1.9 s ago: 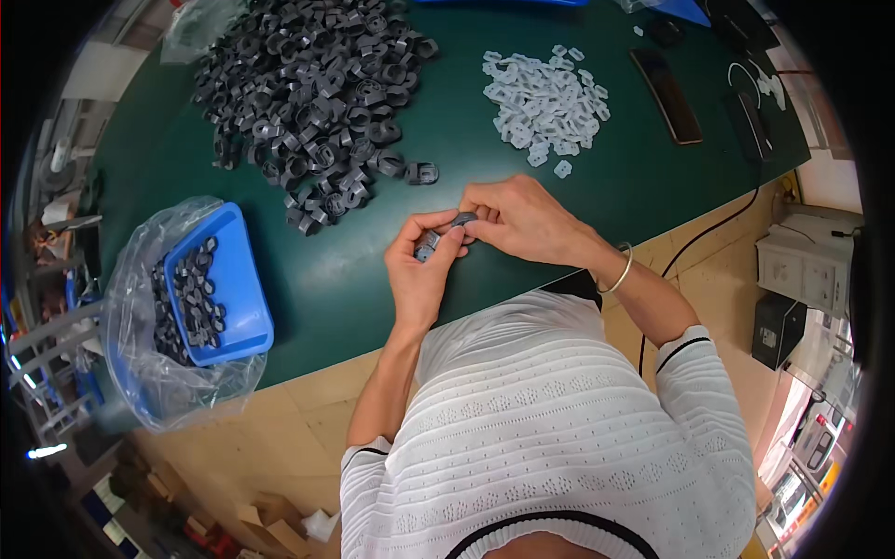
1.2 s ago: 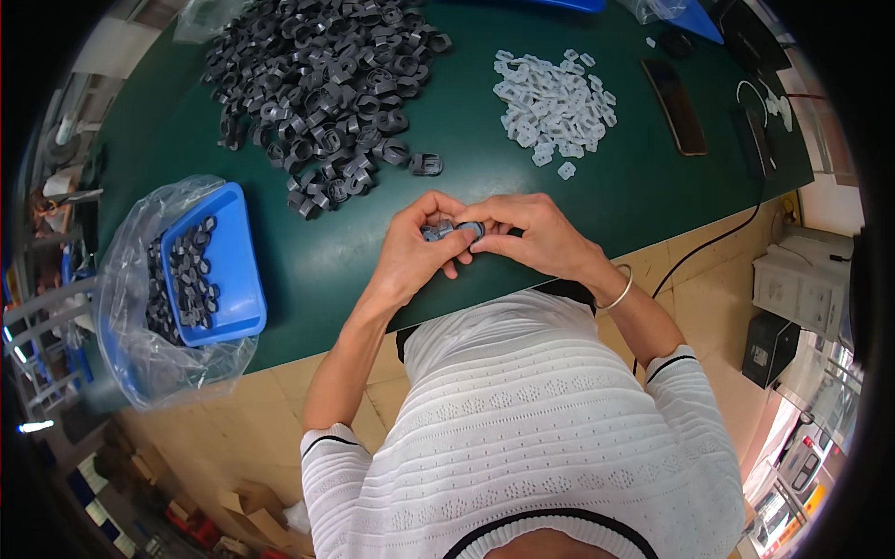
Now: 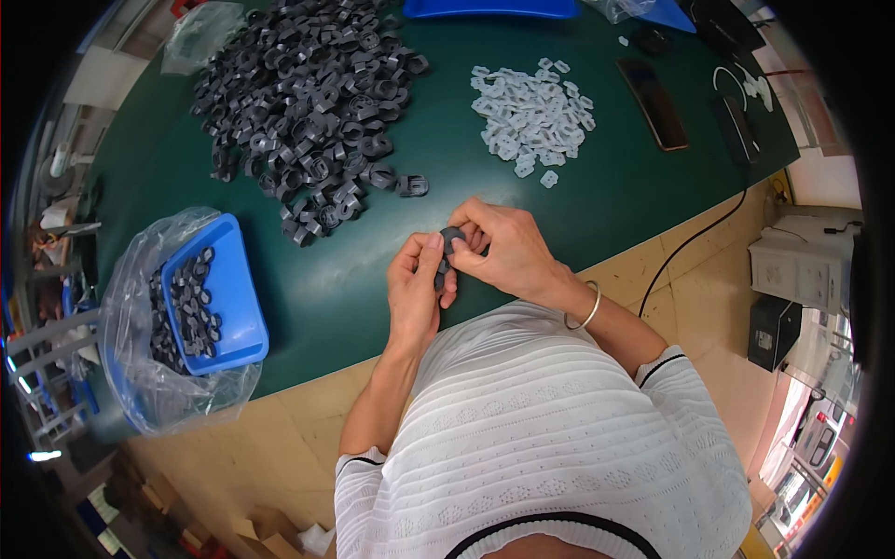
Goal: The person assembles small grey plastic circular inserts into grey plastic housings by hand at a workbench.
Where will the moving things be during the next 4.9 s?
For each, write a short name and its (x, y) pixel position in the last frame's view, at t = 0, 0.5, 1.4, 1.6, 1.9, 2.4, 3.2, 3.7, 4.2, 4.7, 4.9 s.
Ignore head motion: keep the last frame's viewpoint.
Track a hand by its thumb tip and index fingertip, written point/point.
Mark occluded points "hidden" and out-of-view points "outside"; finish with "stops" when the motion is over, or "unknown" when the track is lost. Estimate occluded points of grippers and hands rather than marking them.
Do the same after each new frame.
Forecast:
dark grey plastic housing: (413, 186) (413, 186) (450, 208) (452, 209) (450, 212) (458, 219) (458, 213) (457, 221) (463, 222) (457, 218) (459, 228)
dark grey plastic housing: hidden hidden (415, 228) (395, 242) (365, 264) stops
light grey plastic insert: (550, 179) (546, 179) (483, 208) (469, 215) (467, 213) (465, 214) hidden hidden (465, 223) stops
left hand: (431, 233)/(446, 248) (223, 294)/(212, 284) (432, 241)/(422, 214) (417, 241)/(408, 207) (449, 228)/(447, 192) (449, 226)/(449, 203) (455, 232)/(450, 205) (454, 237)/(451, 213) (456, 233)/(451, 211) (450, 226)/(448, 208) (448, 226)/(448, 210)
right hand: (455, 245)/(457, 228) (552, 185)/(546, 174) (469, 214)/(460, 204) (475, 217)/(468, 209) (481, 216)/(475, 203) (477, 217)/(479, 208) (464, 217)/(469, 206) (467, 225)/(462, 214) (469, 225)/(464, 219) (467, 225)/(462, 212) (474, 238)/(457, 213)

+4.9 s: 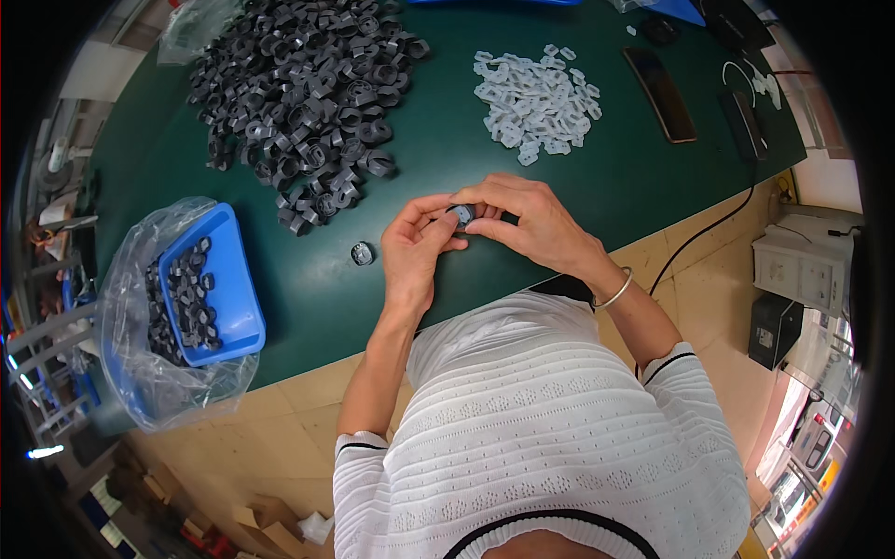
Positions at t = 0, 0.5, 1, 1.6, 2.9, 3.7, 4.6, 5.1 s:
dark grey plastic housing: (461, 217) (469, 226) (465, 231) (460, 222) (380, 255) (398, 242) (413, 244) (421, 241)
dark grey plastic housing: (362, 253) (362, 253) (362, 253) (362, 253) (400, 237) (438, 218) (452, 207) (454, 209)
light grey plastic insert: hidden hidden hidden hidden (463, 212) (484, 199) (453, 210) (450, 211)
left hand: (450, 214)/(450, 198) (464, 223)/(463, 211) (467, 230)/(462, 218) (440, 207)/(451, 233) (413, 237)/(396, 222) (428, 217)/(430, 197) (441, 216)/(441, 195) (449, 221)/(447, 200)
right hand: (476, 227)/(459, 201) (476, 239)/(464, 215) (478, 247)/(459, 221) (471, 215)/(469, 211) (472, 215)/(464, 206) (497, 210)/(486, 191) (464, 210)/(470, 208) (460, 214)/(460, 203)

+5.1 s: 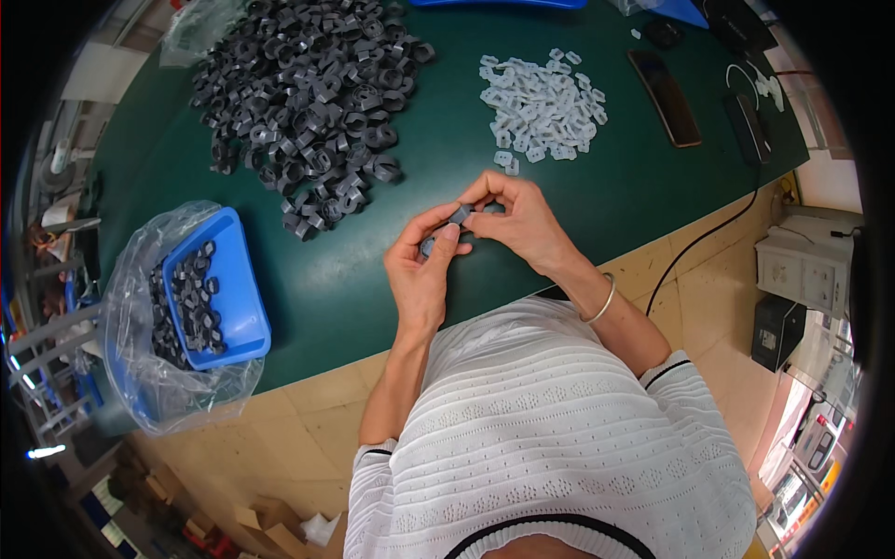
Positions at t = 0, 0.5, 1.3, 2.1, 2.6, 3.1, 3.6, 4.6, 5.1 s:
dark grey plastic housing: (427, 247) (411, 250) (428, 250) (413, 253) (402, 256) (400, 250) (398, 244) (411, 245) (414, 253)
dark grey plastic housing: (460, 215) (453, 220) (463, 244) (464, 228) (397, 244) hidden hidden hidden hidden
dark grey plastic housing: (386, 170) (386, 170) (386, 170) (386, 170) (386, 170) (415, 197) (436, 230) (453, 216) (452, 217)
light grey plastic insert: (456, 217) (453, 219) (467, 245) hidden hidden hidden hidden hidden hidden
light grey plastic insert: (503, 158) (503, 158) (503, 158) (503, 158) (503, 158) (506, 162) (487, 201) (456, 219) (457, 221)
left hand: (455, 227)/(453, 206) (440, 219)/(438, 204) (462, 239)/(463, 229) (457, 229)/(460, 238) (371, 203)/(398, 224) (411, 201)/(411, 187) (434, 224)/(434, 216) (440, 217)/(445, 204) (442, 224)/(445, 210)
right hand: (466, 220)/(465, 209) (471, 235)/(456, 208) (470, 256)/(460, 235) (468, 236)/(468, 221) (513, 178)/(503, 165) (514, 171)/(510, 153) (508, 211)/(497, 190) (467, 221)/(473, 213) (456, 221)/(460, 210)

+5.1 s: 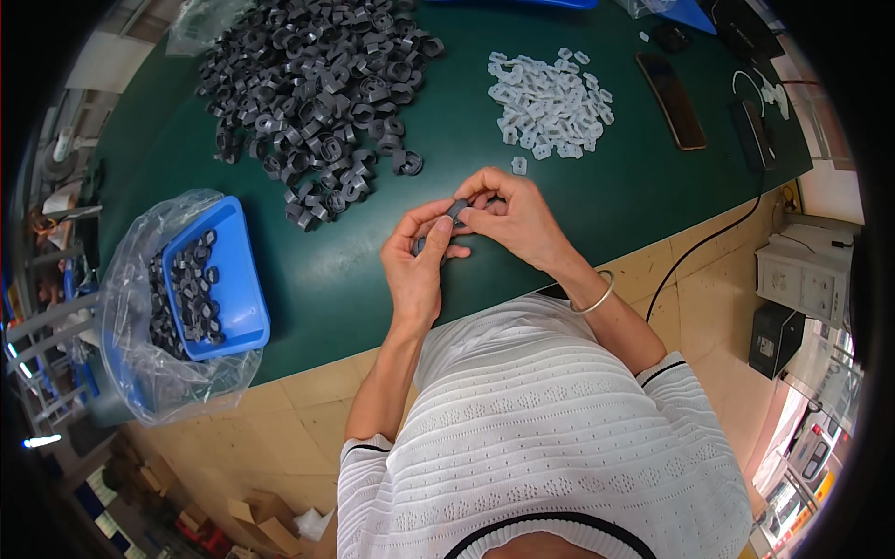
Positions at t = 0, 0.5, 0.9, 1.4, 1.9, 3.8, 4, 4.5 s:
dark grey plastic housing: (418, 246) (422, 245) (419, 237) (439, 245) (441, 249) hidden hidden hidden
dark grey plastic housing: (457, 211) (460, 210) (463, 218) (473, 241) (473, 247) hidden hidden hidden
dark grey plastic housing: (407, 164) (407, 164) (407, 164) (407, 164) (407, 164) (407, 164) (407, 164) (433, 201)
left hand: (447, 218)/(450, 204) (453, 220)/(452, 204) (449, 213)/(444, 196) (473, 246)/(471, 234) (479, 248)/(471, 240) (221, 265)/(211, 254) (350, 204)/(349, 176) (436, 214)/(422, 189)
right hand: (461, 215)/(465, 204) (469, 211)/(467, 200) (469, 236)/(459, 208) (477, 265)/(465, 240) (479, 269)/(462, 244) (532, 173)/(518, 155) (529, 176)/(521, 161) (471, 201)/(454, 188)

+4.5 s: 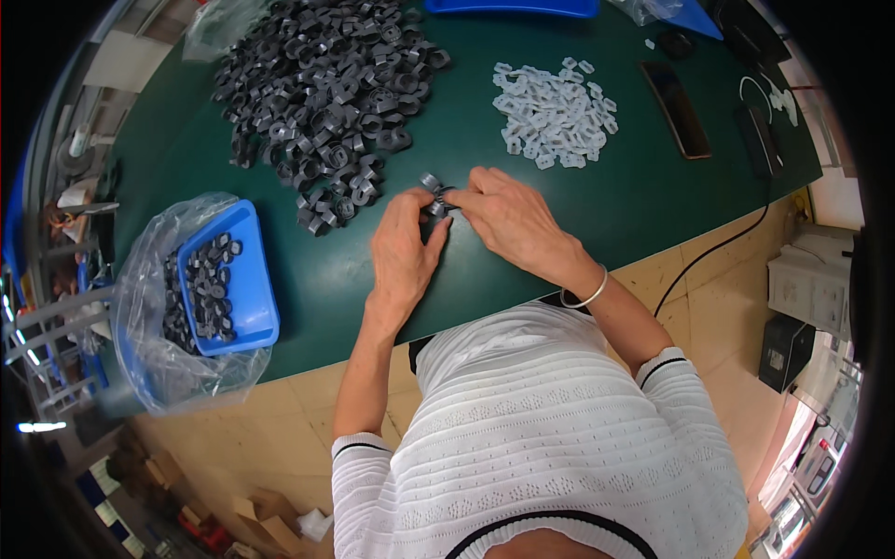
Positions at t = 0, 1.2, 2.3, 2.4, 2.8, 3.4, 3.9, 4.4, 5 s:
dark grey plastic housing: (438, 210) (460, 239) (481, 230) (480, 231) (481, 233) (481, 234) (477, 230) (470, 230) (475, 247)
left hand: (442, 222)/(428, 198) (465, 258)/(454, 227) (474, 242)/(471, 214) (474, 243)/(470, 216) (474, 243)/(472, 220) (473, 243)/(473, 221) (474, 243)/(470, 219) (467, 240)/(460, 221) (474, 251)/(477, 231)
right hand: (475, 210)/(459, 198) (500, 229)/(497, 219) (500, 236)/(505, 228) (498, 238)/(505, 231) (499, 239)/(505, 235) (496, 238)/(502, 233) (485, 235)/(488, 222) (479, 236)/(476, 220) (484, 262)/(473, 235)

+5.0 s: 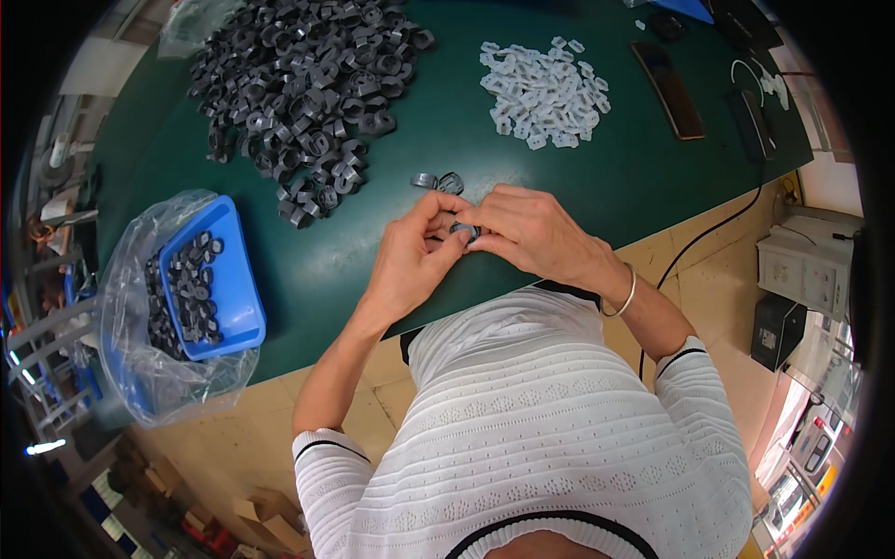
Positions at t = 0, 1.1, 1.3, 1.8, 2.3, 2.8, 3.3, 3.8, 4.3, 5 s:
dark grey plastic housing: (466, 232) (466, 222) (471, 224) (378, 208) (386, 216) (394, 224) (402, 232) (428, 260) (438, 263) (442, 267)
dark grey plastic housing: (424, 180) (424, 180) (424, 180) (424, 180) (424, 201) (414, 206) (424, 214) (448, 212) (455, 211) (455, 217)
light grey plastic insert: hidden hidden hidden (535, 143) (508, 171) (479, 202) (452, 229) (461, 212) stops
left hand: (464, 235)/(467, 214) (450, 214)/(460, 229) (461, 221)/(466, 230) (409, 195)/(405, 180) (428, 220)/(421, 201) (421, 220)/(409, 197) (435, 211)/(420, 195) (430, 212)/(435, 195) (441, 220)/(442, 200) (442, 225)/(445, 206)
right hand: (476, 247)/(464, 219) (474, 224)/(473, 214) (475, 231)/(477, 216) (543, 150)/(539, 138) (480, 192)/(464, 180) (489, 205)/(484, 196) (461, 226)/(460, 221) (469, 215)/(470, 210) (468, 213)/(474, 215) (456, 224)/(460, 217)

